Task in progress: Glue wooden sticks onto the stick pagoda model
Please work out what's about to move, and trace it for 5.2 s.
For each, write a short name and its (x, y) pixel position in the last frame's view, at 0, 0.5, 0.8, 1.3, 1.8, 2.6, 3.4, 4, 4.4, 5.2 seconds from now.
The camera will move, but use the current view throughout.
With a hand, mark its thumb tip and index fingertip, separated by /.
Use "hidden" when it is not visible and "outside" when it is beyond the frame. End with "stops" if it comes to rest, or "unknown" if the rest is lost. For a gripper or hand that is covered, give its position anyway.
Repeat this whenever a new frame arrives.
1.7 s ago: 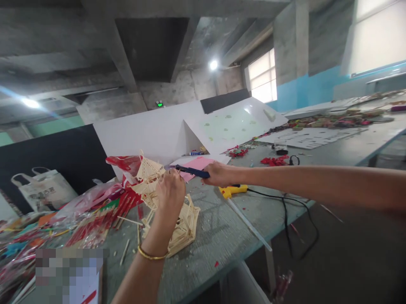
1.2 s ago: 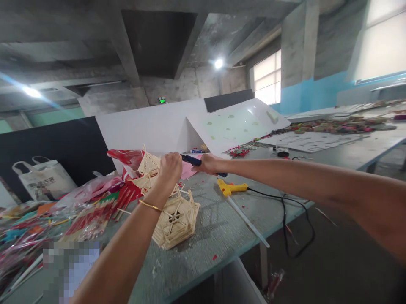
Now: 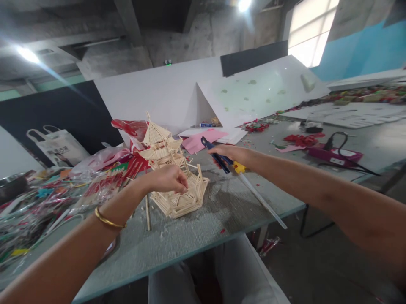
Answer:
blue-handled cutting pliers: (215, 154) (214, 155) (213, 155) (218, 152) (216, 164) (220, 168) (229, 140) (225, 164) (234, 169) hidden
short wooden stick: hidden hidden hidden (189, 177) (194, 165) (194, 163) (178, 161) (195, 159) (169, 148) (210, 178)
left hand: (186, 192)/(185, 194) (183, 193)/(185, 194) (184, 193)/(185, 194) (188, 180)/(186, 183) (192, 163)/(193, 165) (191, 164)/(192, 167) (180, 164)/(179, 166) (202, 167)/(201, 170) (174, 155)/(170, 155) (209, 181)/(209, 188)
right hand: (208, 153)/(212, 160) (208, 155)/(211, 160) (206, 155)/(211, 161) (212, 156)/(218, 162) (220, 174)/(227, 173) (223, 176)/(227, 174) (242, 147)/(237, 141) (240, 178)/(228, 164) (246, 183)/(238, 178) unknown

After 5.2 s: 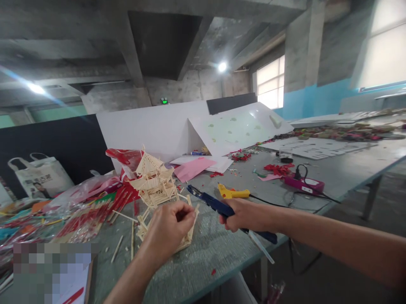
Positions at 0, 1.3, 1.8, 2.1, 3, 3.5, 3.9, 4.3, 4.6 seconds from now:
blue-handled cutting pliers: hidden (222, 220) (224, 220) (223, 224) (227, 222) (233, 211) (232, 217) (233, 220) (232, 221)
short wooden stick: (196, 209) (182, 197) (183, 206) (183, 199) (184, 198) (173, 220) hidden hidden hidden
left hand: (195, 213)/(195, 219) (186, 210)/(188, 214) (185, 215)/(187, 218) (186, 216)/(189, 222) (189, 211)/(188, 214) (173, 222)/(173, 226) (172, 225)/(171, 231) stops

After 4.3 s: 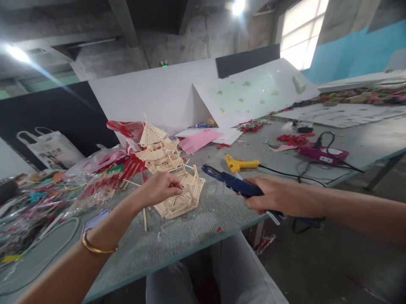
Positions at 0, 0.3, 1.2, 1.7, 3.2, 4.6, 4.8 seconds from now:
blue-handled cutting pliers: (246, 188) (245, 189) (245, 192) (239, 197) (232, 191) (213, 144) (208, 136)
short wooden stick: hidden hidden hidden hidden (187, 185) (183, 140) (184, 146)
left hand: (181, 191)/(180, 196) (180, 191)/(178, 196) (178, 192)/(178, 196) (190, 188)/(191, 192) (197, 185)/(197, 187) (186, 147)/(188, 147) (181, 136)/(184, 139)
right hand: (246, 202)/(251, 203) (245, 203)/(250, 204) (246, 205)/(251, 206) (243, 210)/(243, 209) (244, 204)/(238, 198) (217, 154)/(224, 152) (204, 145)/(218, 148)

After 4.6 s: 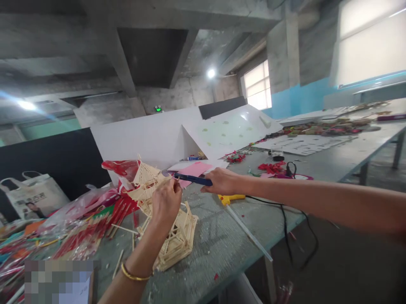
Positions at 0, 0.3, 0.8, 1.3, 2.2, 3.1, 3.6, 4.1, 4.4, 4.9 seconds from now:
blue-handled cutting pliers: (199, 180) (193, 174) (195, 179) (190, 192) stops
yellow hot glue gun: (227, 198) (227, 198) (227, 198) (227, 198) (227, 198) (223, 195) (225, 182) (221, 239) (222, 240) (219, 240)
short wooden stick: (174, 178) (174, 184) (175, 195) (174, 225) (173, 226) (170, 248) (167, 263) (177, 244) stops
left hand: (176, 184)/(178, 184) (171, 176)/(174, 177) (171, 198)/(171, 201) (168, 230)/(170, 232) (168, 231)/(172, 233) unknown
right hand: (203, 189)/(209, 186) (192, 182)/(204, 183) (191, 182)/(196, 185) (188, 196)/(195, 190) (190, 198)/(193, 194) (232, 196)/(232, 194) (225, 193)/(227, 195) (228, 273)/(227, 251) (224, 273)/(229, 252) (221, 272)/(230, 251)

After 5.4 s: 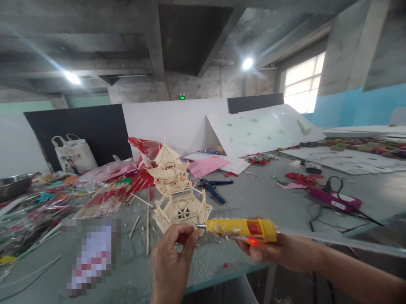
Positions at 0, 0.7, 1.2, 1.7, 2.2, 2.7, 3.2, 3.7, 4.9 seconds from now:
yellow hot glue gun: (245, 230) (248, 209) (246, 208) (244, 208) (243, 208) (245, 208) (245, 209) (251, 209) hidden
short wooden stick: (195, 228) (189, 223) (188, 202) (193, 204) (189, 204) (187, 206) (191, 206) (191, 207) (196, 199)
left hand: (195, 233)/(193, 234) (189, 216)/(184, 212) (188, 204)/(184, 205) (192, 206)/(189, 206) (189, 205)/(186, 203) (187, 208)/(184, 206) (189, 208)/(188, 206) (191, 207)/(190, 205) (191, 205)/(191, 208)
right hand: (251, 255)/(252, 255) (251, 210)/(248, 238) (249, 208)/(246, 235) (246, 207)/(245, 234) (244, 207)/(244, 236) (245, 203)/(247, 234) (248, 203)/(248, 234) (250, 201)/(253, 233) unknown

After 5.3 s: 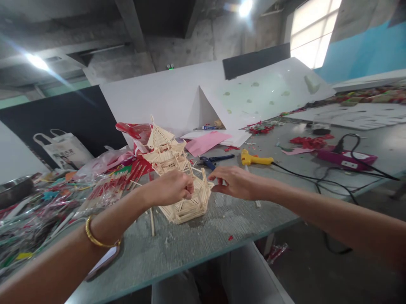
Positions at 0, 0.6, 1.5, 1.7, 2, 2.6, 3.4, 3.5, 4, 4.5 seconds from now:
short wooden stick: (196, 181) (194, 180) (189, 176) (189, 176) (188, 176) (189, 177) (183, 183) stops
left hand: (186, 194)/(189, 199) (183, 193)/(187, 198) (186, 190)/(183, 198) (184, 190)/(184, 198) (182, 191)/(183, 197) (182, 191)/(182, 199) (176, 193)/(181, 197) (174, 192)/(179, 195) (181, 200)/(183, 201) (166, 187)/(168, 185)
right hand: (212, 190)/(209, 183) (206, 196)/(199, 189) (200, 194)/(192, 196) (199, 195)/(193, 196) (198, 196)/(194, 197) (197, 196)/(191, 198) (199, 198)/(190, 188) (200, 196)/(191, 186) (202, 195)/(194, 190) (216, 194)/(209, 186)

